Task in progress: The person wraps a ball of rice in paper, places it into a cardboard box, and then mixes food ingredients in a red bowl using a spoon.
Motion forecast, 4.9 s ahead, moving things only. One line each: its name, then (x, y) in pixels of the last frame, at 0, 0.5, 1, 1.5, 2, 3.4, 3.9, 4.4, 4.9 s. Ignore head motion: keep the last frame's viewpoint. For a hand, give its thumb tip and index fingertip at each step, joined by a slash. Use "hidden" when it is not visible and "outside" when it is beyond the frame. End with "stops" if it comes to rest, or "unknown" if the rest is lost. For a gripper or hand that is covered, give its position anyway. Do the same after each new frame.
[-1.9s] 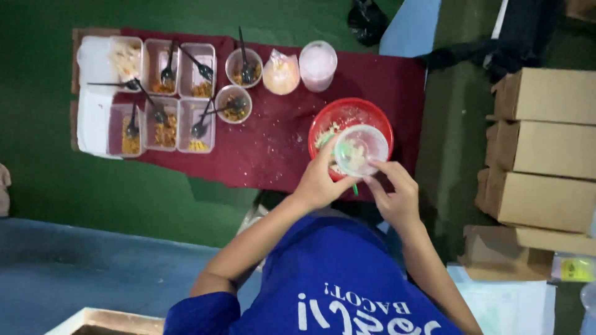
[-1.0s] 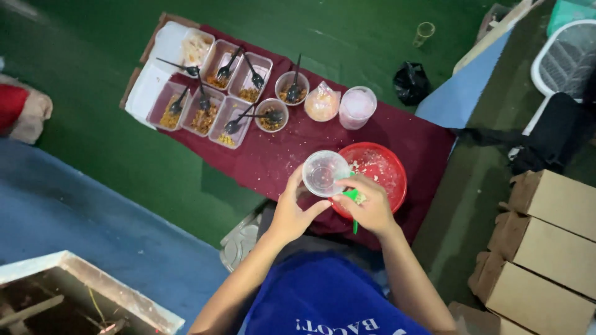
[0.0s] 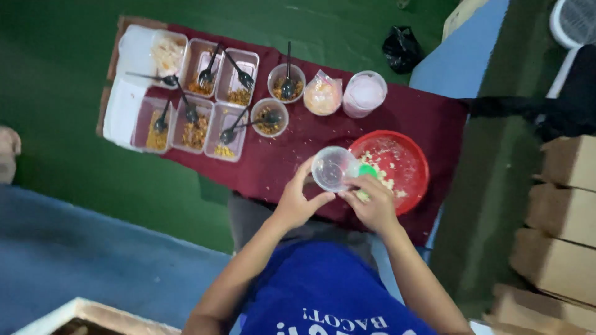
small clear plastic cup: (335, 169) (304, 169) (306, 170) (312, 164) (312, 165) (305, 164) (305, 164) (292, 166) (265, 166)
red bowl of rice: (387, 173) (387, 173) (387, 173) (387, 173) (387, 173) (387, 173) (386, 178) (370, 170) (356, 170)
green plastic rice spoon: (369, 175) (369, 175) (369, 175) (369, 175) (369, 175) (369, 175) (369, 175) (369, 175) (347, 182)
left hand: (334, 197)/(317, 157) (292, 186)/(292, 159) (291, 185)/(289, 159) (289, 184)/(290, 161) (289, 184)/(289, 162) (280, 196)/(283, 185) (281, 162)/(284, 150) (301, 179)/(295, 150) (292, 182)/(282, 164)
right hand: (340, 192)/(343, 182) (308, 188)/(312, 185) (308, 187)/(313, 182) (315, 184)/(318, 179) (315, 183)/(317, 178) (328, 199)/(330, 197) (357, 199)/(358, 198) (350, 207)/(342, 200) (343, 197)/(354, 193)

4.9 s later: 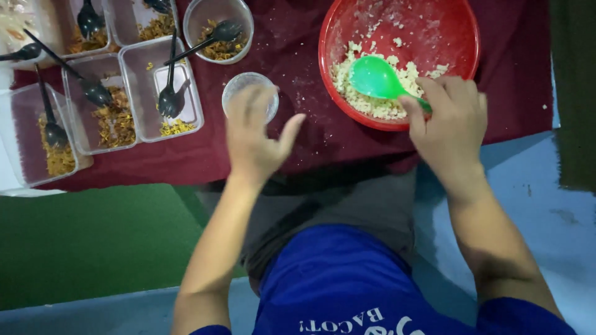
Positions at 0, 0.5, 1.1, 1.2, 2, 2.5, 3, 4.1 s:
red bowl of rice: (399, 54) (384, 65) (382, 66) (381, 67) (380, 67) (378, 68) (384, 64) (380, 67)
green plastic rice spoon: (389, 85) (427, 35) (422, 57) (422, 73) (404, 53) (382, 72) (389, 82) (396, 87)
left hand: (306, 117)/(276, 87) (326, 94)/(312, 104) (314, 90)/(313, 100) (315, 89)/(313, 100) (315, 91)/(311, 105) (314, 91)/(312, 102) (291, 125)/(273, 116) (343, 129)/(319, 110)
right hand: (403, 100)/(417, 88) (443, 50)/(449, 41) (449, 69)/(432, 52) (448, 89)/(446, 84) (420, 67)/(417, 46) (409, 84)/(397, 71) (409, 95)/(407, 75) (408, 96)/(403, 87)

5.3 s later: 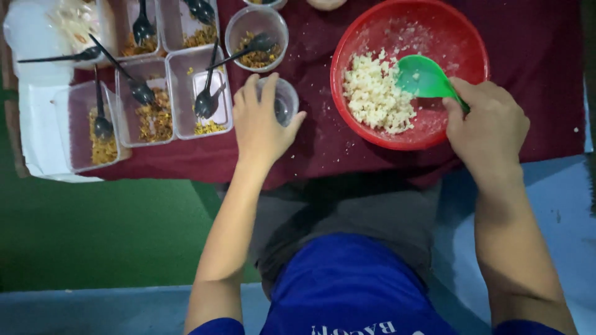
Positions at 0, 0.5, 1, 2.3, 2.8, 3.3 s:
small clear plastic cup: (277, 101) (261, 103) stops
red bowl of rice: (410, 74) (405, 79) (359, 96) stops
green plastic rice spoon: (433, 82) (442, 65) (398, 125) (348, 92) (363, 71) (376, 61)
left hand: (305, 118)/(276, 77) (373, 131)/(362, 141) (306, 123)/(307, 130) (297, 122)/(304, 114) (297, 120)/(304, 118) (297, 120)/(305, 110)
right hand: (450, 101)/(452, 82) (455, 86)/(462, 70) (421, 139)/(420, 122) (376, 94)/(359, 78) (392, 99)/(378, 73) (398, 86)/(390, 57)

